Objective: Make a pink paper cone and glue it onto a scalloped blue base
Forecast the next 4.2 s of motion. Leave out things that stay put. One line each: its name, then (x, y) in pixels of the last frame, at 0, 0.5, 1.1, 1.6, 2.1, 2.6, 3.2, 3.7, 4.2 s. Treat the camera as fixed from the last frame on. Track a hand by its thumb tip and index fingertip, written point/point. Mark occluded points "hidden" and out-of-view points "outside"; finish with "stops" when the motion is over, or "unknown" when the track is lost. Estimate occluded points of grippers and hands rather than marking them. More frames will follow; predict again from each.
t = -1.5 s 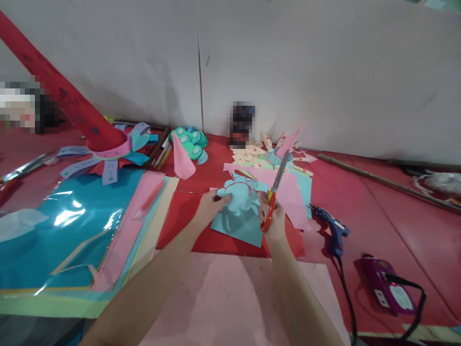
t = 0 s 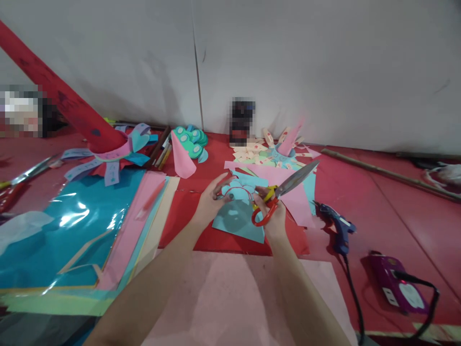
red and yellow handled scissors: (277, 192) (273, 194) (271, 194) (271, 194) (262, 198) (263, 196) (270, 194) (273, 192) (262, 196)
scalloped blue paper cutout: (238, 192) (240, 193) (241, 193) (238, 192) (234, 192) (233, 193) (237, 192) (228, 185) (232, 144)
left hand: (235, 195)/(227, 174) (239, 196)/(239, 203) (234, 191)/(240, 203) (240, 196)/(240, 205) (240, 197)/(239, 205) (242, 199)/(239, 207) (239, 197)/(240, 203) (235, 186)/(233, 190) (244, 148)/(242, 154)
right hand: (253, 195)/(257, 191) (250, 196)/(257, 193) (253, 195)/(257, 193) (251, 196)/(255, 192) (245, 198)/(252, 193) (246, 198)/(251, 194) (253, 194)/(255, 191) (261, 193)/(265, 199) (251, 195)/(253, 204)

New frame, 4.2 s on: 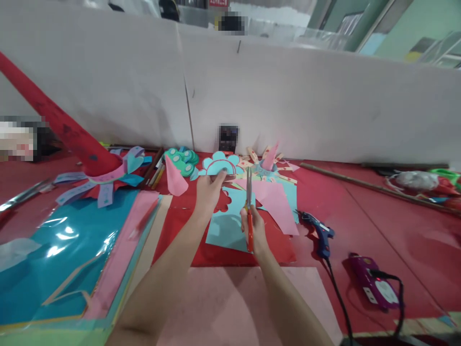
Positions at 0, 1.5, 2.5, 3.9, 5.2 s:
scalloped blue paper cutout: (220, 165) (229, 174) (228, 175) (223, 171) (230, 178)
left hand: (229, 168)/(229, 173) (235, 179)/(236, 180) (234, 180)/(236, 179) (226, 177)/(228, 179) (234, 186)/(232, 194)

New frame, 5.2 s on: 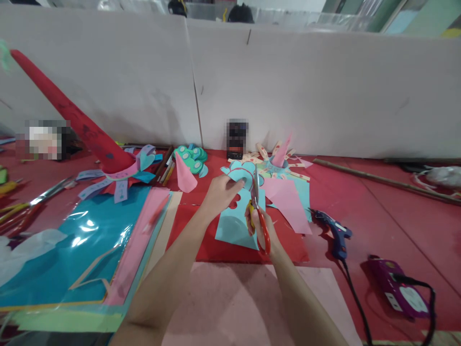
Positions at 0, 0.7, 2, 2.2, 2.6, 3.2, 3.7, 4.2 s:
left hand: (244, 181)/(242, 189) (242, 179)/(242, 182) (236, 175)/(234, 181) (236, 173)/(227, 183) (242, 180)/(236, 189) (241, 181)/(233, 189) (240, 181)/(233, 189) (237, 179)/(228, 187)

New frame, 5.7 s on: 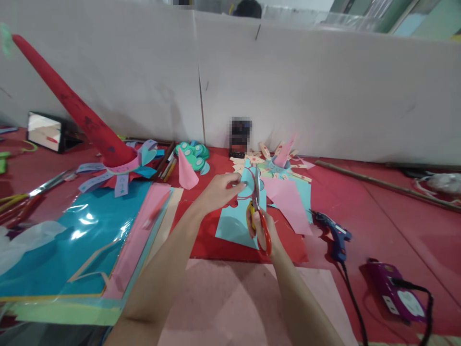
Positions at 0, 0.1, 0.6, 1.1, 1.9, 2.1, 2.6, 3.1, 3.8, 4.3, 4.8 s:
red and yellow handled scissors: (258, 209) (257, 209) (256, 208) (255, 208) (254, 209) (255, 209) (253, 209) (253, 209) (254, 208) (267, 199) (277, 193)
scalloped blue paper cutout: (249, 181) (248, 180) (247, 180) (245, 180) (244, 185) (244, 186) (242, 187) (241, 186) (238, 185) (224, 204) (224, 204)
left hand: (245, 184)/(239, 191) (243, 183)/(236, 190) (241, 181)/(234, 188) (238, 179)/(231, 187) (239, 183)/(231, 189) (241, 185)/(230, 192) (239, 185)/(227, 192) (238, 183)/(231, 189) (234, 179)/(229, 185) (226, 178)/(230, 174) (221, 186)/(226, 187)

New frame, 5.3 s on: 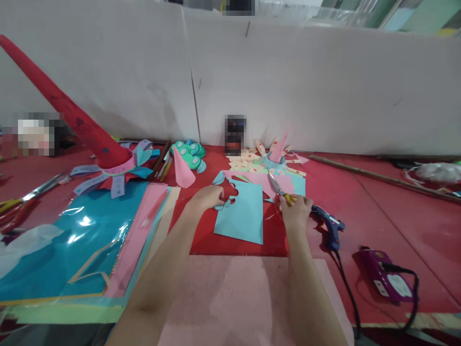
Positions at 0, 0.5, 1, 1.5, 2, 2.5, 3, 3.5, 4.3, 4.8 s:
scalloped blue paper cutout: (224, 201) (230, 201) (234, 197) (241, 195) (244, 193) (245, 198) (244, 198) (234, 210) (233, 212) (242, 202)
left hand: (220, 203)/(221, 204) (222, 205)/(225, 202) (239, 191)/(235, 191) (244, 189)/(241, 191) (238, 193)/(236, 194) (247, 195)/(243, 201) (240, 195)/(241, 191) (230, 196)/(231, 190) (228, 199)/(232, 196) (231, 196)/(231, 192)
right hand: (283, 197)/(287, 195) (238, 208)/(235, 204) (241, 200)/(238, 201) (243, 201)/(244, 203) (252, 195)/(254, 200) (250, 197)/(249, 200) (249, 197)/(251, 191) (240, 209)/(242, 205) (241, 200)/(243, 210) (256, 193)/(249, 197)

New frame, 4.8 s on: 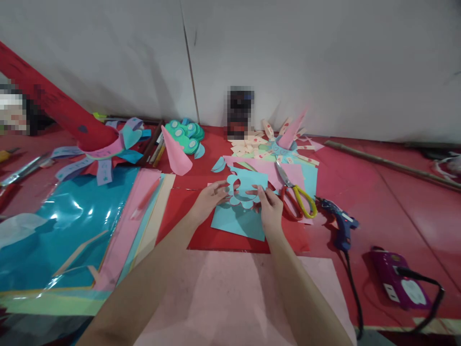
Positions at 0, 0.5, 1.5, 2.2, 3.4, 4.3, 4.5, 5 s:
left hand: (231, 188)/(231, 182) (226, 189)/(226, 184) (224, 189)/(222, 181) (224, 191)/(231, 187) (228, 191)/(229, 175) (229, 189)/(227, 175) (230, 190)/(227, 175) (219, 182)/(214, 170)

